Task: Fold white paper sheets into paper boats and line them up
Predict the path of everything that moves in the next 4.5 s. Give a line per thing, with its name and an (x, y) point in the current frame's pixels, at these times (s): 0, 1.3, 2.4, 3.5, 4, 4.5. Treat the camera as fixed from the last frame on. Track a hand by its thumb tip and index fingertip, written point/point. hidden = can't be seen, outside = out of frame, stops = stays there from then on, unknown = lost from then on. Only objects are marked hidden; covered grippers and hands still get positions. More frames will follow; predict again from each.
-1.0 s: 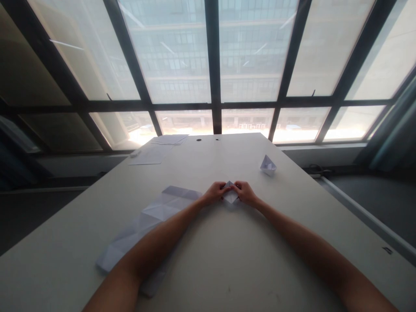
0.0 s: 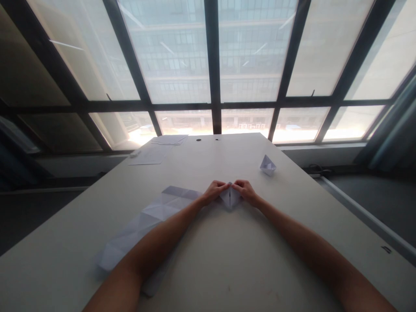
white paper boat: (230, 197) (230, 178) (228, 187) (230, 192) (230, 199) (232, 188)
left hand: (232, 184)/(228, 193) (223, 176)/(220, 174) (231, 186)/(229, 183) (230, 185)/(227, 191) (222, 175)/(225, 181) (233, 186)/(227, 194)
right hand: (232, 185)/(235, 190) (243, 174)/(246, 176) (230, 188)/(236, 194) (229, 188)/(233, 194) (229, 194)/(235, 198) (232, 184)/(235, 190)

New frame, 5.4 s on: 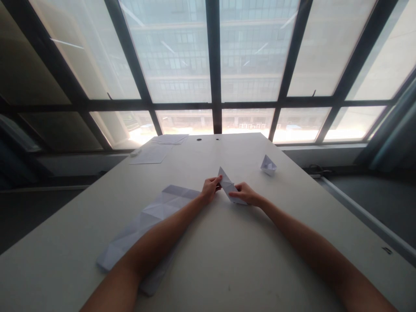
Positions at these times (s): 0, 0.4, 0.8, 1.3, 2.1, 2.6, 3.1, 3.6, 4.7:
white paper boat: (229, 187) (229, 184) (227, 181) (227, 181) (224, 177) (221, 175) (230, 185) (231, 192) (233, 188)
left hand: (223, 176)/(224, 182) (232, 185)/(228, 191) (231, 185)/(227, 191) (231, 184)/(227, 191) (225, 179)/(224, 184) (221, 175)/(218, 182) (231, 185)/(228, 189) (224, 177)/(225, 179) (231, 184)/(230, 191)
right hand: (229, 194)/(232, 197) (228, 192)/(229, 195) (228, 193)/(228, 195) (228, 192)/(229, 195) (228, 191)/(230, 197) (231, 184)/(231, 195) (230, 189)/(233, 196) (231, 196)/(237, 201) (229, 191)/(230, 194)

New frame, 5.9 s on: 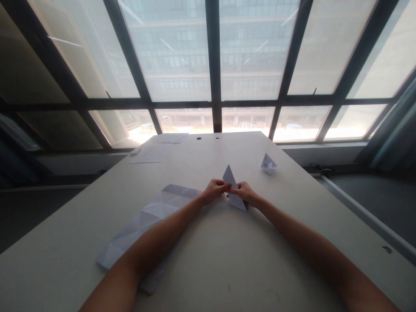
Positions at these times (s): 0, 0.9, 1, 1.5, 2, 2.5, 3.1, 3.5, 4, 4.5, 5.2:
white paper boat: (233, 189) (226, 178) (226, 178) (228, 189) (232, 193) (234, 191) (232, 189) (231, 187) (230, 189) (231, 187) (231, 185)
left hand: (232, 185)/(227, 191) (223, 175)/(218, 182) (222, 174)/(218, 181) (228, 180)/(223, 187) (234, 186)/(230, 186) (235, 186)/(232, 188) (230, 182)/(230, 182) (230, 184)/(231, 180) (232, 188)/(232, 188) stops
right hand: (227, 190)/(228, 193) (228, 195)/(230, 199) (228, 196)/(230, 200) (230, 186)/(229, 194) (232, 183)/(234, 189) (232, 181)/(234, 190) (233, 181)/(232, 187) (232, 184)/(233, 184) (231, 189)/(231, 189) (234, 187)/(234, 183) (236, 185)/(235, 180)

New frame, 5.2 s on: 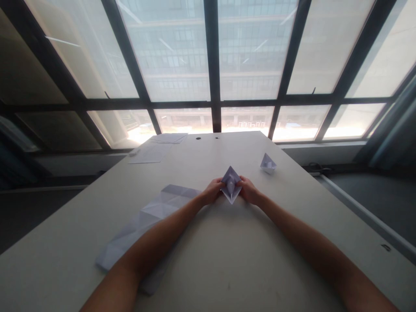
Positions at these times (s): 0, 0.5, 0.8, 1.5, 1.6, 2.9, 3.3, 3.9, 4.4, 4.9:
white paper boat: (231, 185) (231, 184) (229, 184) (229, 183) (233, 179) (252, 165) stops
creased white paper sheet: (148, 227) (148, 227) (148, 227) (148, 227) (148, 227) (148, 227) (148, 227) (161, 235) (160, 242) (210, 219)
creased white paper sheet: hidden hidden hidden hidden hidden hidden hidden hidden (117, 275) (136, 244)
left hand: (229, 187)/(231, 184) (227, 187)/(228, 185) (223, 180)/(223, 177) (213, 176)/(215, 173) (213, 177)/(215, 173) (214, 178)/(215, 174) (214, 175)/(215, 171) (195, 195)/(197, 191) (189, 197)/(184, 197) (174, 203)/(180, 194)
right hand: (236, 185)/(235, 180) (234, 185)/(235, 180) (238, 180)/(239, 178) (231, 181)/(232, 182) (234, 177)/(235, 178) (256, 150)/(258, 153) (234, 173)/(236, 180) (198, 200)/(200, 194) (200, 193)/(199, 193) (228, 177)/(228, 176)

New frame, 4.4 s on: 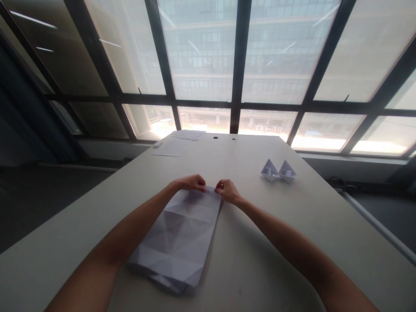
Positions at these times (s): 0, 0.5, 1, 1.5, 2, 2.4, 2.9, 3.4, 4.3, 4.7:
creased white paper sheet: (183, 231) (231, 217) (247, 217) (251, 215) (250, 209) stops
creased white paper sheet: (170, 251) (179, 228) (187, 229) stops
left hand: (206, 193)/(200, 192) (191, 196)/(197, 189) (234, 167)/(236, 167) (241, 189)/(246, 186) (243, 196)/(243, 185) (245, 198)/(247, 186) (245, 197)/(243, 186) (238, 192)/(240, 185) (247, 201)/(247, 187) (244, 203)/(244, 187)
right hand: (216, 191)/(215, 190) (245, 178)/(245, 178) (259, 182)/(258, 182) (259, 182)/(257, 180) (245, 194)/(244, 185) (246, 195)/(245, 185) (250, 193)/(252, 184) (251, 193)/(251, 186) (247, 196)/(245, 186) (251, 193)/(250, 184)

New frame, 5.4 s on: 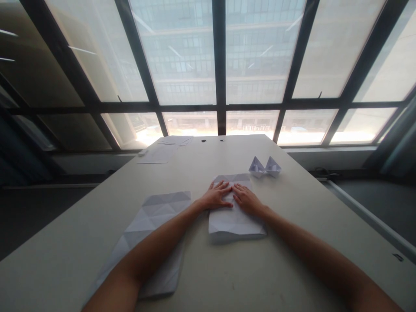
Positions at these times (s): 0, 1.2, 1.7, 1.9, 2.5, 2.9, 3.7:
creased white paper sheet: (235, 207) (237, 206) (236, 206) (237, 206) (234, 205) (233, 200) (233, 194)
left hand: (233, 207)/(234, 186) (235, 203)/(234, 186) (235, 203)/(235, 186) (235, 202)/(236, 187) (235, 198)/(237, 193) (228, 192)/(231, 192) (218, 177)/(219, 179)
right hand: (235, 195)/(231, 186) (234, 200)/(231, 187) (235, 200)/(231, 187) (235, 200)/(231, 187) (234, 198)/(230, 190) (238, 194)/(232, 192) (245, 180)/(247, 174)

